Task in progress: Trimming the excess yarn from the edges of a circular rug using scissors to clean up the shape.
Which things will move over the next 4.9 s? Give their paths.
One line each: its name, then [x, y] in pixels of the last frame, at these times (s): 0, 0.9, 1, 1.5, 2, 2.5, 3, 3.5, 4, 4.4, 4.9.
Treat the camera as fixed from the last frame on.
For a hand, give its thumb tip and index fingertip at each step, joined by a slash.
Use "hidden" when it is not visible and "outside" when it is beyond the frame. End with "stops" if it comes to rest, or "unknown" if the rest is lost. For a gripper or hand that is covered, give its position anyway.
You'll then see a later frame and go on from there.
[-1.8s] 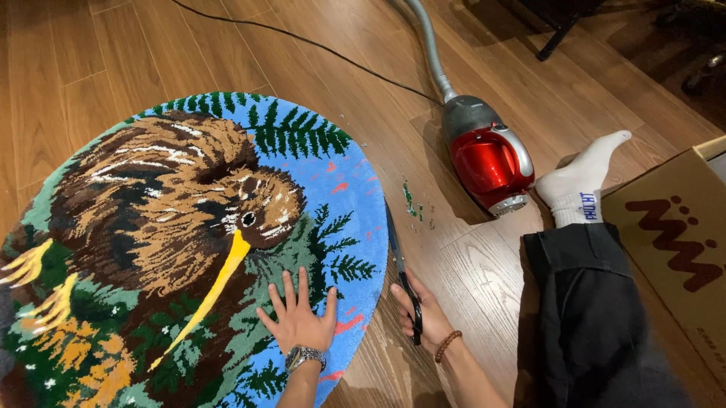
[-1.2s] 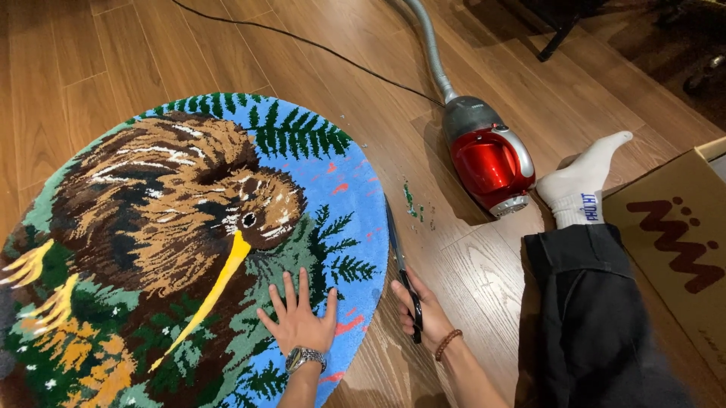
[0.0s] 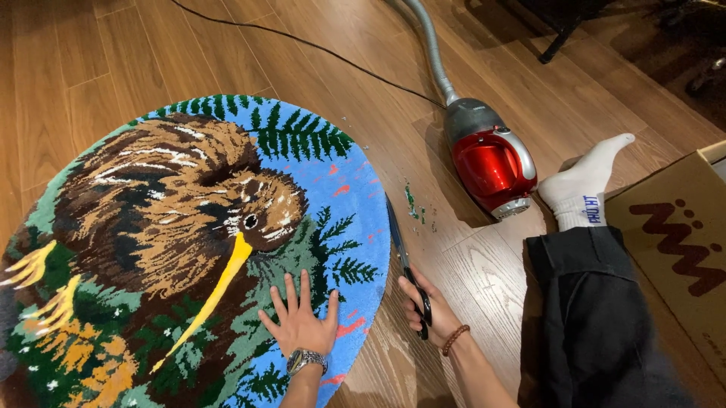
black-handled scissors: [406, 265] [406, 258] [407, 259] [408, 259] [408, 260] [408, 253] [409, 252] [399, 256] [400, 257] [399, 252] [409, 268]
right hand: [402, 280]/[405, 263] [400, 271]/[407, 256] [401, 273]/[407, 256] [404, 271]/[404, 257] [404, 271]/[405, 257] [404, 267]/[408, 252] [399, 270]/[414, 251] [383, 282]/[408, 260] [385, 280]/[408, 258] [384, 273]/[407, 254] [393, 292]/[417, 268]

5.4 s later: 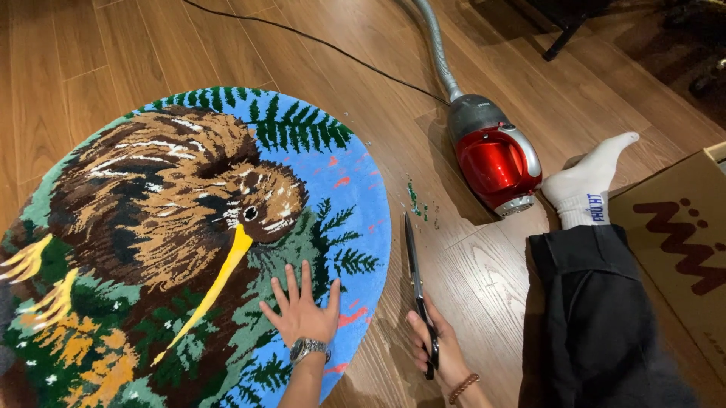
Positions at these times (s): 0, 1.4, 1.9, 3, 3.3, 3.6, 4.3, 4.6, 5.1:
black-handled scissors: [417, 289] [409, 309] [392, 307] [390, 304] [390, 302] [389, 303] [389, 296] stops
round kiwi bird rug: [194, 256] [187, 239] stops
left hand: [338, 284]/[303, 263] [379, 257]/[371, 229] [373, 254]/[370, 229] stops
right hand: [410, 314]/[422, 292] [411, 331]/[412, 313] [381, 329]/[399, 310] [377, 326]/[396, 307] [377, 325]/[395, 306] [376, 325]/[394, 304] [376, 321]/[394, 300] [380, 316]/[398, 300] [380, 314]/[398, 298]

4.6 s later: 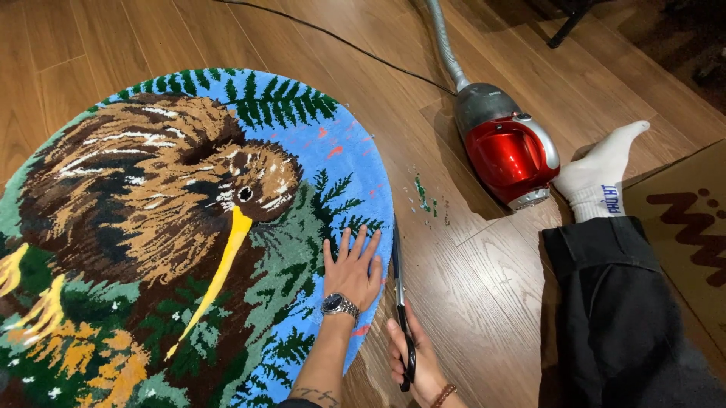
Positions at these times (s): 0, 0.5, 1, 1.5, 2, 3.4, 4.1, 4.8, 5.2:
black-handled scissors: [400, 299] [401, 296] [399, 289] [401, 285] [401, 282] [403, 271] [404, 269] [405, 266] [404, 261]
right hand: [390, 321]/[406, 304] [390, 319]/[406, 301] [387, 312]/[405, 291] [390, 308]/[406, 289] [389, 304]/[406, 284] [393, 292]/[407, 274] [395, 289]/[408, 271] [397, 285]/[409, 268] [395, 281]/[408, 262]

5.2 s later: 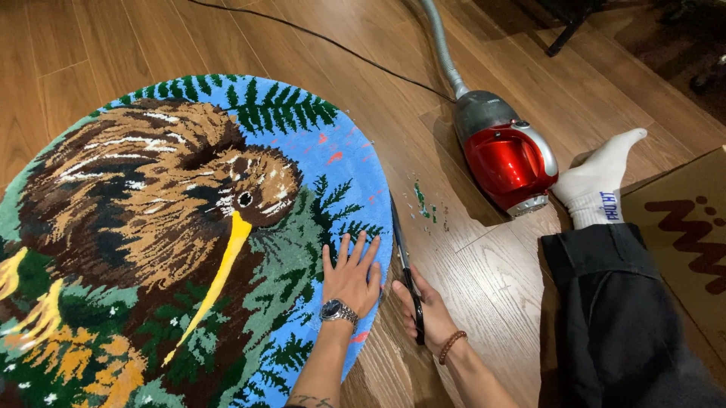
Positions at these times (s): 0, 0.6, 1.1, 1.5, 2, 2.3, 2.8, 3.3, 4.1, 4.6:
black-handled scissors: [406, 264] [406, 261] [407, 255] [407, 255] [403, 260] [400, 260] [403, 260] [401, 254] [404, 249] [403, 242]
right hand: [397, 284]/[409, 266] [399, 281]/[410, 264] [397, 276]/[408, 255] [400, 275]/[407, 256] [387, 291]/[414, 267] [381, 290]/[411, 268] [384, 289]/[411, 266] [387, 285]/[411, 260] [391, 280]/[413, 254] [385, 268]/[414, 247]

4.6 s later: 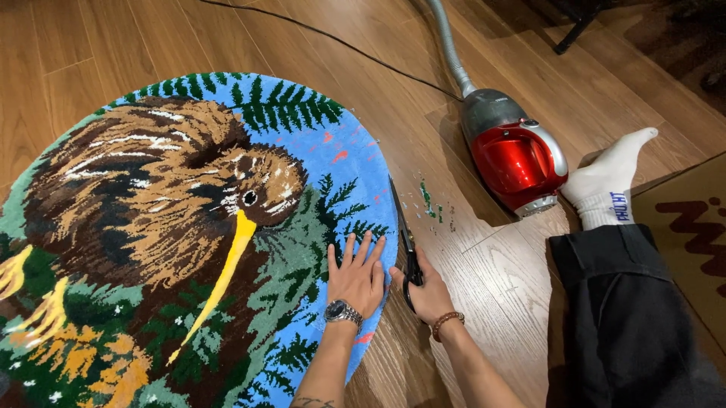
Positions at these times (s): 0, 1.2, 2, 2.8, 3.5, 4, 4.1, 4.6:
black-handled scissors: [407, 241] [413, 238] [425, 229] [427, 290] [431, 281] [420, 301] [420, 307] [424, 323]
round kiwi bird rug: [192, 249] [192, 249] [192, 249] [191, 247] [167, 245] [180, 257] stops
left hand: [378, 262]/[383, 237] [378, 262]/[383, 238] [380, 263]/[384, 237] [281, 363]/[254, 298] [284, 300]/[233, 264] [321, 284]/[275, 260] [346, 280]/[320, 248] [371, 260]/[369, 234]
right hand: [389, 266]/[418, 246] [398, 256]/[422, 240] [407, 250]/[430, 235] [432, 309]/[430, 294] [434, 304]/[431, 286] [426, 321]/[422, 306] [429, 325]/[423, 310] [439, 337]/[422, 323]

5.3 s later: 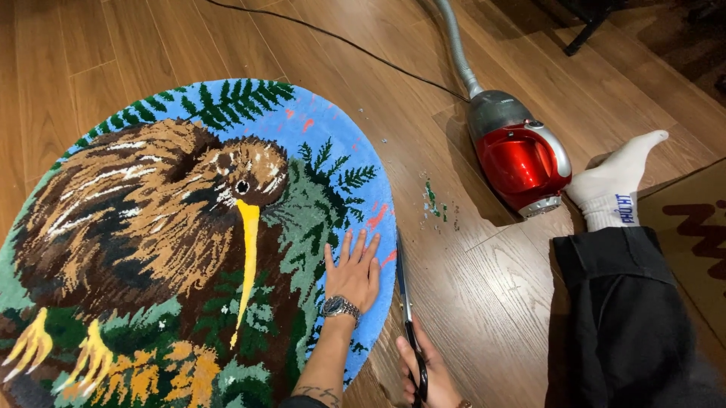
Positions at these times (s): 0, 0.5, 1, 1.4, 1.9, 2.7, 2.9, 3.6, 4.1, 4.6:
black-handled scissors: [407, 315] [407, 316] [408, 309] [409, 306] [407, 304] [407, 299] [406, 292] [404, 289] [406, 284] [403, 278]
right hand: [401, 337]/[414, 318] [401, 338]/[413, 316] [400, 329]/[411, 309] [402, 327]/[412, 307] [398, 327]/[412, 308] [401, 321]/[413, 300] [398, 315]/[412, 297] [389, 313]/[413, 288] [391, 308]/[412, 284] [388, 301]/[412, 277]

